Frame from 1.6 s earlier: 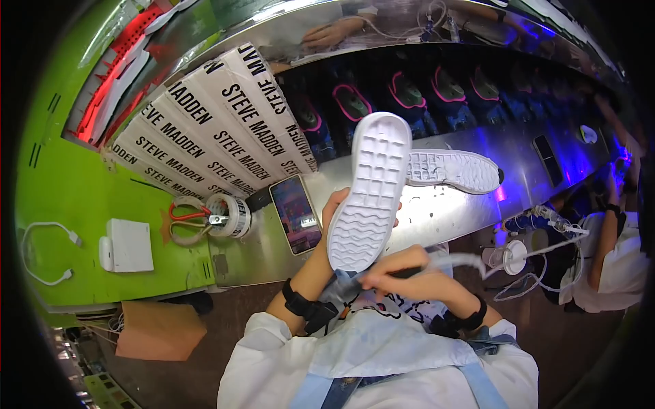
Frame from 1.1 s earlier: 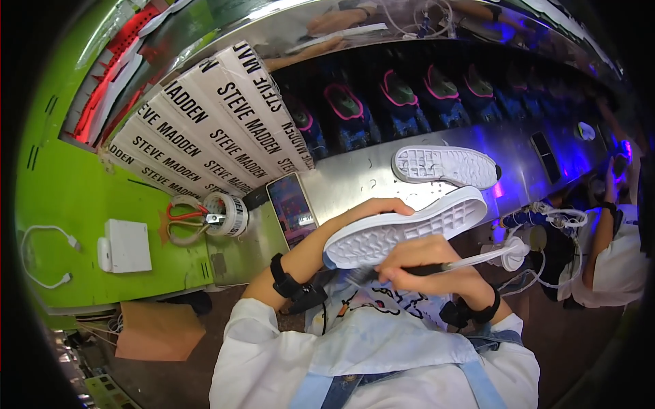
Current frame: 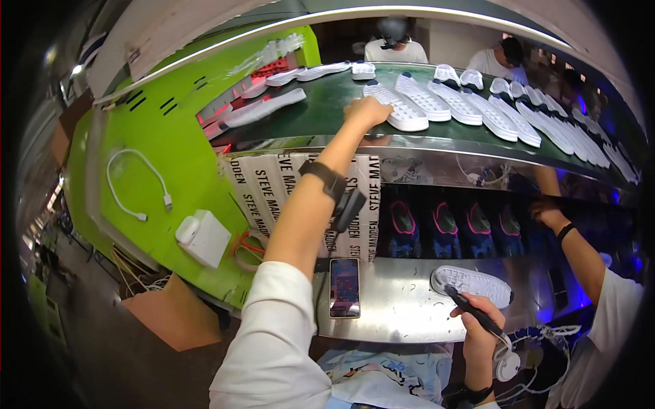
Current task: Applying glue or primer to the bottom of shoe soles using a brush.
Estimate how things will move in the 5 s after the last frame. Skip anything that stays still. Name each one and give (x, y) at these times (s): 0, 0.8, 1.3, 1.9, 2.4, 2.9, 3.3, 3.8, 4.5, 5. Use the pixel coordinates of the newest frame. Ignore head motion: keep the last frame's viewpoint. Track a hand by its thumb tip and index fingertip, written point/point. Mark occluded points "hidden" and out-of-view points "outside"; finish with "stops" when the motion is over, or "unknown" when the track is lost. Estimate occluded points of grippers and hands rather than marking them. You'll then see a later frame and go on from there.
black glue brush with feed tube: (473, 311) (461, 296) (444, 291) (423, 339) (410, 360) (439, 313) (404, 348) (424, 340) (472, 333) (479, 309)
white shoe sole: (381, 98) (435, 317) (416, 311) (413, 282) (415, 346) (406, 314) (406, 292) (431, 300) (419, 320) hidden
left hand: (387, 98)/(363, 99) (349, 313)/(346, 297) (386, 310)/(410, 310) (385, 277)/(419, 283) (426, 329)/(424, 344) (394, 309)/(425, 316) (395, 285)/(425, 285) (418, 288)/(441, 308) (424, 307)/(429, 324) (329, 85)/(328, 91)
right hand: (463, 319)/(470, 302) (470, 306)/(467, 294) (454, 302)/(450, 288) (408, 343)/(405, 331) (409, 365)/(399, 358) (430, 315)/(434, 302) (393, 355)/(390, 346) (410, 337)/(405, 337) (468, 330)/(462, 331) (478, 319)/(483, 307)

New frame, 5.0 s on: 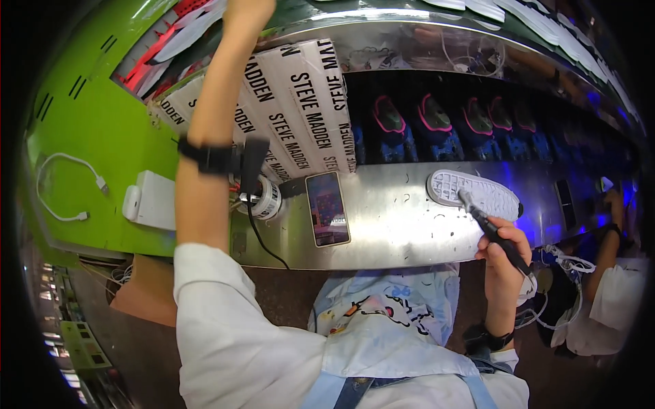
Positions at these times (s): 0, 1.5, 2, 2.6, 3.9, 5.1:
black glue brush with feed tube: (493, 235) (413, 261) (413, 286) (402, 267) (427, 266) (524, 232)
white shoe sole: hidden (400, 201) (412, 258) (400, 210) (448, 217) (291, 53)
left hand: outside (370, 195)/(407, 197) (431, 240)/(426, 256) (375, 207)/(417, 198) (423, 203)/(446, 224) (293, 63)/(340, 50)
right hand: (492, 249)/(498, 232) (407, 266)/(399, 251) (414, 294)/(403, 289) (393, 268)/(388, 256) (418, 263)/(414, 264) (550, 250)/(531, 242)

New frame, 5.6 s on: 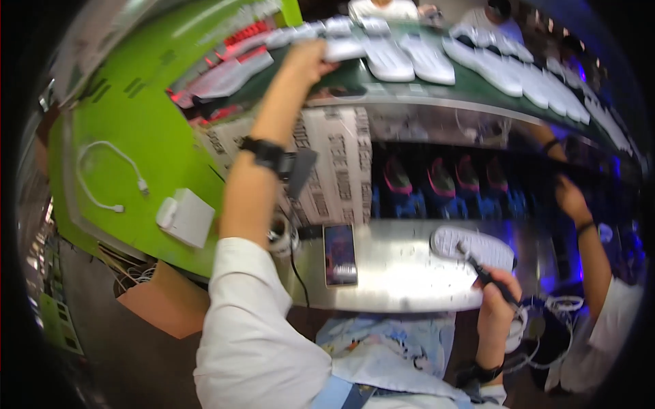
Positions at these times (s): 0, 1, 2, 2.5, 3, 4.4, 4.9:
black glue brush with feed tube: (489, 278) (437, 265) (439, 279) (405, 322) (440, 308) (420, 320) (456, 329)
white shoe sole: (340, 49) (410, 274) (422, 254) (430, 288) (420, 276) (442, 283) (425, 300)
left hand: (329, 43)/(329, 42) (348, 280)/(355, 270) (388, 257)/(416, 256) (412, 268)/(423, 283) (400, 265)/(432, 272) (426, 272)/(439, 282) (437, 289)/(435, 299)
right hand: (487, 292)/(492, 272) (444, 271)/(440, 259) (434, 288)/(437, 273) (406, 327)/(397, 314) (433, 317)/(431, 304) (414, 322)/(410, 320) (447, 331)/(442, 327)

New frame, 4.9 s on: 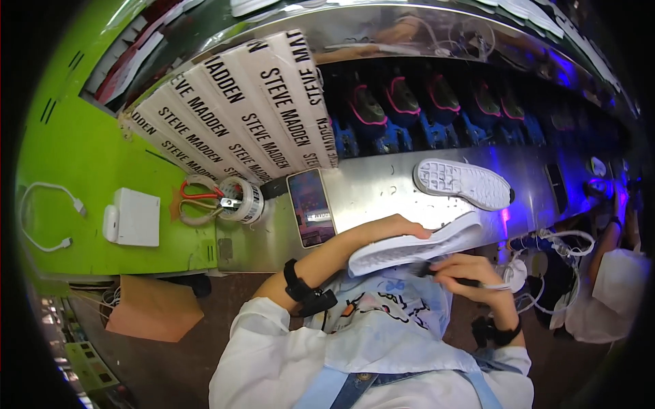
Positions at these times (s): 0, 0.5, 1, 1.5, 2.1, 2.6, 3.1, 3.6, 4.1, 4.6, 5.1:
black glue brush with feed tube: (455, 278) (505, 226) (509, 235) (483, 237) (434, 204) (430, 246) (397, 277) (416, 294) (386, 273) (411, 272) (437, 267)
white shoe sole: (414, 246) (154, 43) (154, 43) (154, 43) (154, 43) hidden hidden hidden hidden hidden hidden
white shoe sole: hidden outside (238, 1) (282, 118) (408, 223) (404, 210) (398, 193) (383, 262) (385, 204) (395, 191) (432, 225)
left hand: (427, 234)/(426, 243) (276, 7)/(287, 4) (234, 1)/(219, 10) (262, 146)/(274, 125) (308, 234)/(310, 220) (359, 220)/(395, 216) (364, 192)/(405, 198) (401, 245)/(400, 257) (366, 204)/(395, 195) (371, 180)/(413, 186) (439, 208)/(446, 217)
right hand: (446, 282)/(440, 277) (498, 241)/(508, 222) (506, 246)/(512, 226) (481, 255)/(482, 222) (445, 212)/(438, 196) (417, 242)/(418, 229) (391, 283)/(379, 269) (418, 304)/(406, 299) (380, 273)/(373, 262) (393, 275)/(388, 276) (418, 275)/(414, 268)

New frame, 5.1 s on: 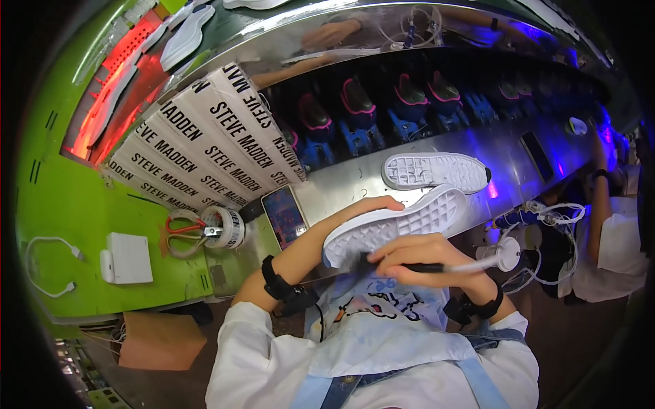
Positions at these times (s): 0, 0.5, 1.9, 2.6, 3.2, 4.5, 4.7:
black glue brush with feed tube: (411, 267) (492, 214) (414, 197) (416, 202) (414, 203) (400, 187) (388, 248)
white shoe sole: (394, 227) (170, 68) hidden hidden hidden hidden hidden
white shoe sole: hidden hidden (391, 228) (392, 230) (390, 231) (371, 216) (376, 204)
left hand: (399, 208)/(412, 216) (199, 93)/(223, 70) (269, 232)/(261, 217) (283, 248)/(282, 235) (280, 254)/(279, 242) (348, 226)/(376, 213) (338, 221)/(368, 214)
right hand: (392, 277)/(388, 271) (493, 222)/(491, 216) (428, 205)/(420, 188) (428, 207)/(420, 193) (425, 208)/(417, 195) (413, 196)/(404, 178) (379, 248)/(369, 238)

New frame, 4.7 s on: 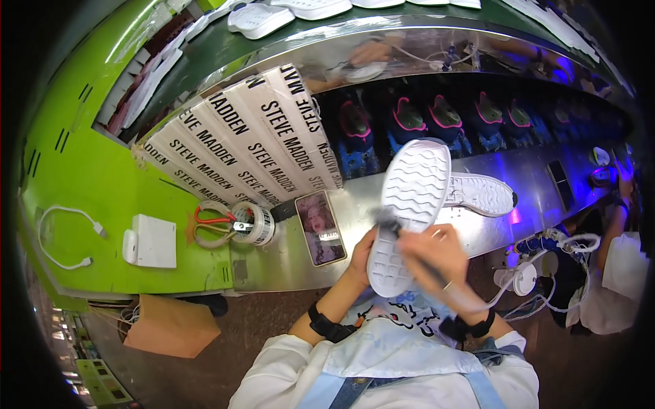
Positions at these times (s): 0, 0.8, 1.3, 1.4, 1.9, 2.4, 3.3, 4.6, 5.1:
black glue brush with feed tube: (420, 257) (409, 285) (446, 230) (445, 228) (423, 216) (387, 290) (436, 282) (499, 237) (402, 267)
white shoe sole: (408, 215) (411, 259) (413, 226) (413, 225) (380, 210) (380, 202) (428, 237) hidden hidden
white shoe sole: (260, 20) (260, 20) (260, 20) (260, 20) (260, 20) (260, 20) (260, 20) (206, 47) (403, 214)
left hand: (371, 228)/(400, 223) (407, 241)/(418, 250) (308, 206)/(314, 209) (318, 212)/(319, 212) (357, 212)/(390, 204) (352, 202)/(394, 184) (418, 243)/(437, 223) (196, 93)/(202, 80) (351, 229)/(382, 227)
right hand: (410, 255)/(404, 245) (406, 297)/(395, 287) (451, 240)/(443, 221) (451, 238)/(444, 218) (414, 227)/(414, 206) (379, 301)/(368, 288) (420, 283)/(415, 282) (477, 247)/(479, 227) (407, 265)/(402, 252)

